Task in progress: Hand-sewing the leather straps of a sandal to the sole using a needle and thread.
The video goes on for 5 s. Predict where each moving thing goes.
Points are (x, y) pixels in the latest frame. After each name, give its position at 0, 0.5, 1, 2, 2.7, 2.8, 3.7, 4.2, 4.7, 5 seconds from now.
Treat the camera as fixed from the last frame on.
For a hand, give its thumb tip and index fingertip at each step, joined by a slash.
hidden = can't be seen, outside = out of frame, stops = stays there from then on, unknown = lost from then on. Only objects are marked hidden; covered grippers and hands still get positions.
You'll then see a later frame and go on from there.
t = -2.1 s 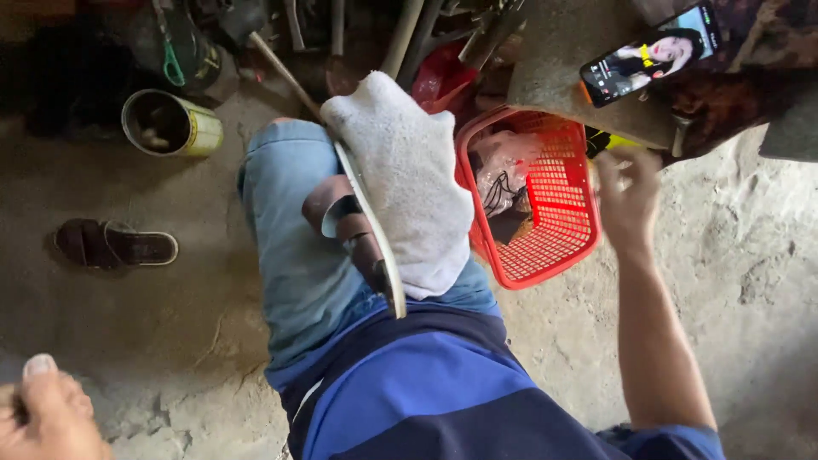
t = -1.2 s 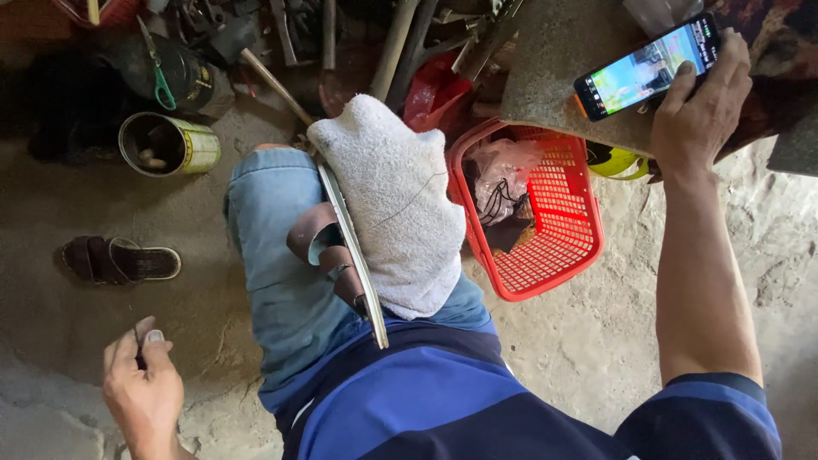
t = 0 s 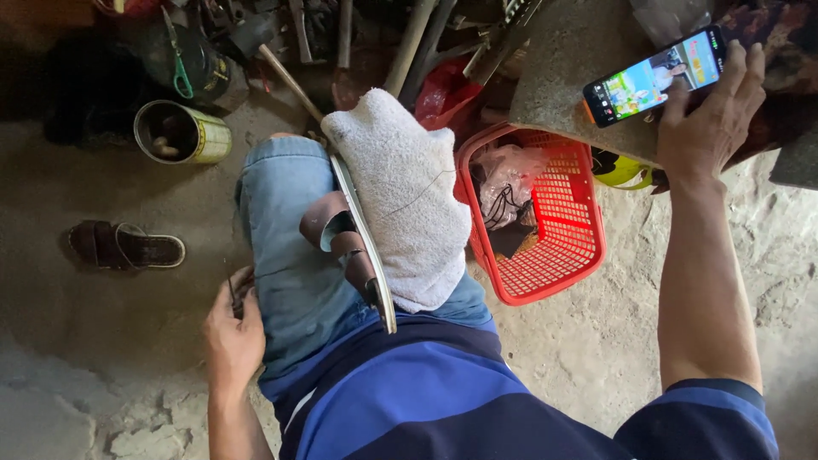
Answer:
brown leather strap sandal: (355, 243) (355, 243) (355, 243) (355, 243) (405, 223) (409, 220) (414, 214) stops
sewing awl with dark handle: (236, 298) (238, 298) (234, 305) (318, 311) hidden hidden (392, 239) (381, 231) stops
left hand: (252, 295)/(251, 271) (253, 294)/(252, 271) (250, 300)/(247, 277) (330, 302)/(319, 270) (315, 287)/(316, 268) (305, 297)/(306, 271) (372, 272)/(381, 237) (366, 264)/(377, 230) stops
right hand: (676, 86)/(734, 46) (704, 80)/(737, 42) (690, 82)/(742, 44) (393, 267)/(388, 257) (464, 247)/(457, 233) (473, 244)/(462, 247) (485, 234)/(472, 226) stops

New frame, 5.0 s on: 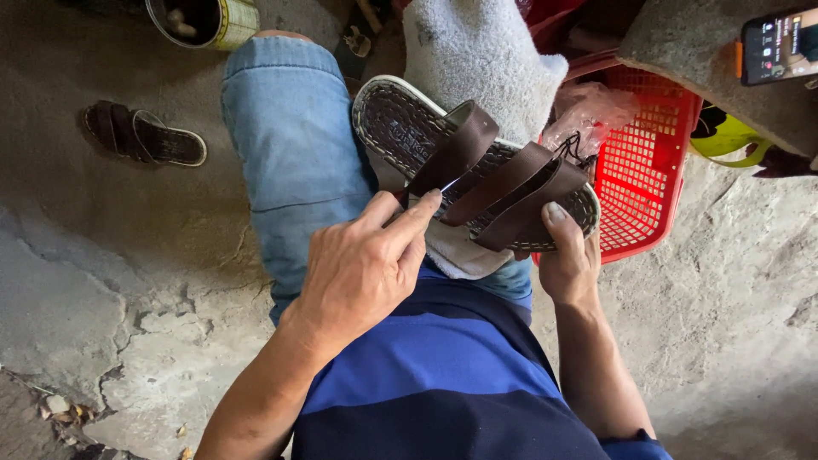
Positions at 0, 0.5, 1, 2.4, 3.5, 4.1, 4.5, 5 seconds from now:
brown leather strap sandal: (473, 170) (460, 193) (429, 199) (386, 224) (320, 289) (390, 267) (418, 253) (442, 248)
sewing awl with dark handle: (442, 190) (416, 192) (395, 193) hidden (318, 256) (308, 254) (340, 252) (346, 229)
left hand: (413, 225)/(434, 189) (386, 221)/(409, 206) (382, 222)/(396, 223) (356, 226)/(348, 215) (312, 258)/(310, 262) (296, 263)/(301, 266) (327, 261)/(324, 267) (387, 223)/(390, 215)
right hand: (558, 215)/(545, 199) (460, 264)/(467, 249) (434, 286)/(450, 211) (447, 239)/(446, 193) (386, 318)/(357, 300) (356, 247)/(342, 215) (375, 216)/(379, 198) (411, 210)/(410, 198)

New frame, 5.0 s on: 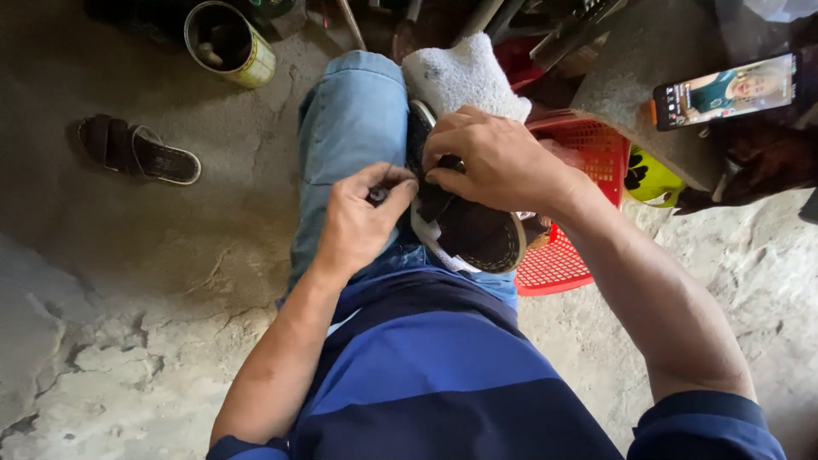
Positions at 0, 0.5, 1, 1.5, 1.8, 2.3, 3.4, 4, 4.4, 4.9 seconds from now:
brown leather strap sandal: (467, 201) (464, 189) (458, 187) (460, 189) (461, 186) (464, 185) (464, 185) (443, 203) (426, 206) (427, 202)
sewing awl with dark handle: (381, 194) (399, 206) (452, 226) (449, 208) (441, 202) (440, 216) (420, 200) (320, 297) (179, 251) (388, 235)
thin dark thread: hidden hidden (357, 184) (357, 184) (357, 184) (357, 184) (357, 184) (428, 212) (466, 227) (484, 220)
left hand: (417, 190)/(418, 184) (428, 203)/(414, 204) (427, 225)/(447, 203) (429, 209)/(444, 172) (430, 200)/(440, 185) (425, 217)/(434, 205) (435, 196)/(435, 193) (342, 319)/(354, 318) (218, 248)/(209, 251) (398, 234)/(396, 217)
right hand: (438, 176)/(437, 169) (488, 210)/(491, 169) (499, 198)/(486, 206) (503, 196)/(490, 203) (505, 197)/(491, 205) (506, 194)/(491, 200) (505, 196)/(486, 195) (483, 223)/(449, 208) (495, 231)/(496, 236) (459, 250)/(449, 235)

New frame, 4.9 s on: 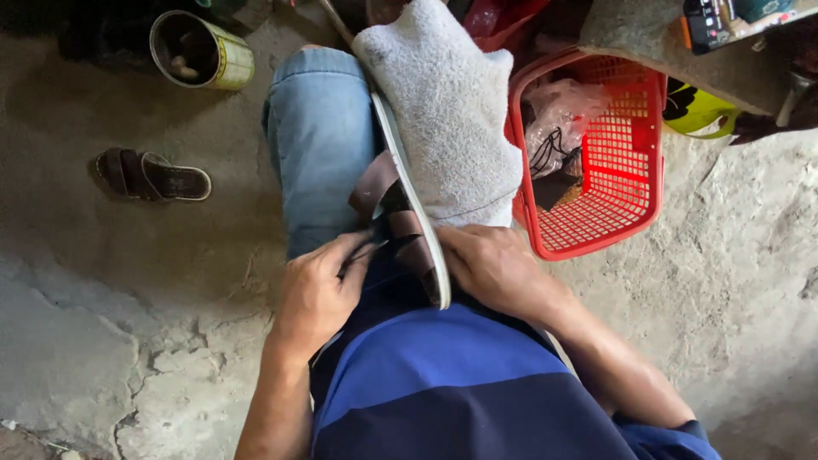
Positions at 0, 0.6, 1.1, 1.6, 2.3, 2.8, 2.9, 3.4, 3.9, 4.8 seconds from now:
brown leather strap sandal: (403, 204) (353, 203) (365, 207) (369, 205) (438, 181) (452, 177) (449, 178) (450, 177) (448, 176) (420, 198)
sewing awl with dark handle: (358, 256) hidden hidden (344, 283) (400, 265) (343, 228) (371, 217) (426, 169) (447, 186) hidden
thin dark thread: (473, 208) (473, 208) (457, 180) hidden hidden hidden hidden hidden hidden hidden
left hand: (369, 253)/(363, 235) (386, 300)/(366, 229) (396, 285)/(378, 232) (408, 280)/(384, 229) (421, 244)/(429, 216) (353, 239)/(356, 204) (366, 254)/(365, 206) (407, 213)/(418, 171) (423, 226)/(440, 187) (381, 235)/(400, 204)
right hand: (442, 254)/(432, 236) (390, 229)/(397, 166) (590, 170)/(569, 166) (414, 205)/(413, 198) (478, 242)/(488, 222) (539, 185)/(514, 170) (549, 184)/(523, 169) (557, 178)/(526, 166) (556, 171)/(526, 164) (451, 259)/(452, 210)

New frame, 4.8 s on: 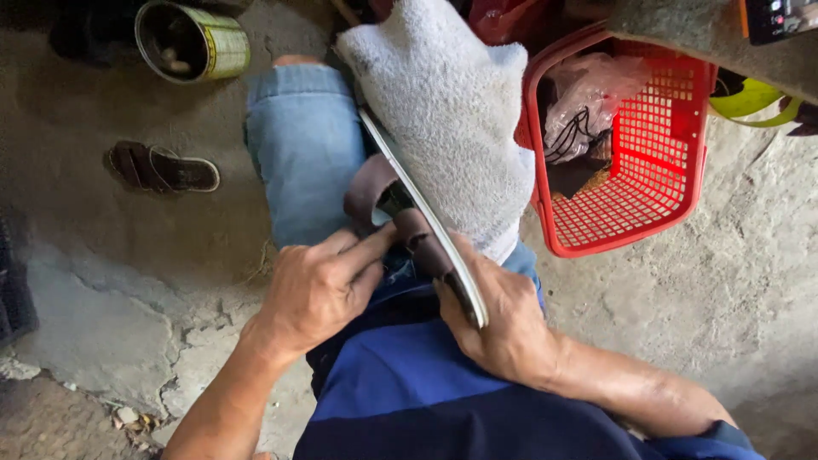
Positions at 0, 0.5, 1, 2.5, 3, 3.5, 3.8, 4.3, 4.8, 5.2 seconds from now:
brown leather strap sandal: (415, 220) (403, 213) (395, 210) (359, 251) (355, 236) (356, 241) (338, 251) (371, 231) (458, 197) (451, 176)
sewing awl with dark handle: hidden hidden hidden hidden hidden hidden (245, 268) (305, 254) (346, 245) (371, 241)
thin dark thread: hidden hidden hidden (498, 234) (474, 219) (485, 210) (522, 211) (430, 260) hidden hidden
left hand: (374, 258)/(394, 225) (377, 251)/(393, 226) (375, 243)/(389, 220) (334, 260)/(327, 276) (332, 253)/(329, 243) (319, 266)/(315, 262) (271, 271)/(255, 268) (318, 267)/(321, 259) (336, 258)/(343, 266) (372, 250)/(382, 275)
right hand: (448, 289)/(449, 238) (438, 292)/(439, 227) (426, 286)/(427, 220) (419, 296)/(404, 288) (395, 265)/(388, 222) (420, 270)/(398, 244) (413, 266)/(401, 231) (473, 297)/(463, 292) (499, 233)/(495, 185) (542, 196)/(513, 198)

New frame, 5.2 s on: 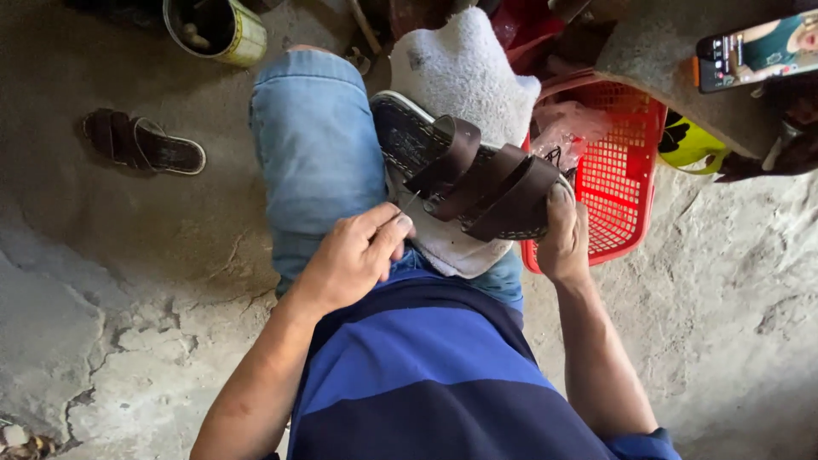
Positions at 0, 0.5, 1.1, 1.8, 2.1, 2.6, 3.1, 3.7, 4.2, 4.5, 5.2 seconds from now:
brown leather strap sandal: (470, 172) (468, 169) (469, 172) (465, 173) (476, 171) (473, 170) (480, 178) (448, 186) (469, 157) (467, 151) (472, 157)
sewing awl with dark handle: (404, 211) (418, 187) (434, 184) (439, 196) (439, 179) (448, 195) (346, 253) (156, 299) (360, 240) (449, 214) (465, 183)
thin dark thread: hidden hidden hidden hidden hidden hidden hidden (309, 254) (344, 194) hidden hidden
left hand: (405, 218)/(407, 245) (435, 203)/(427, 194) (438, 190)/(427, 201) (415, 197)/(440, 177) (420, 190)/(443, 181) (439, 195)/(446, 183) (385, 255)/(373, 270) (202, 296)/(207, 286) (313, 243)/(317, 210) (421, 244)/(442, 220) (428, 212)/(449, 176)
right hand: (554, 191)/(523, 197) (550, 183)/(522, 204) (546, 193)/(519, 213) (543, 199)/(518, 212) (550, 197)/(520, 208) (551, 198)/(523, 207) (536, 212)/(539, 203) (682, 180)/(659, 195) (507, 203)/(505, 186) (541, 190)/(515, 201) (540, 199)/(516, 192)

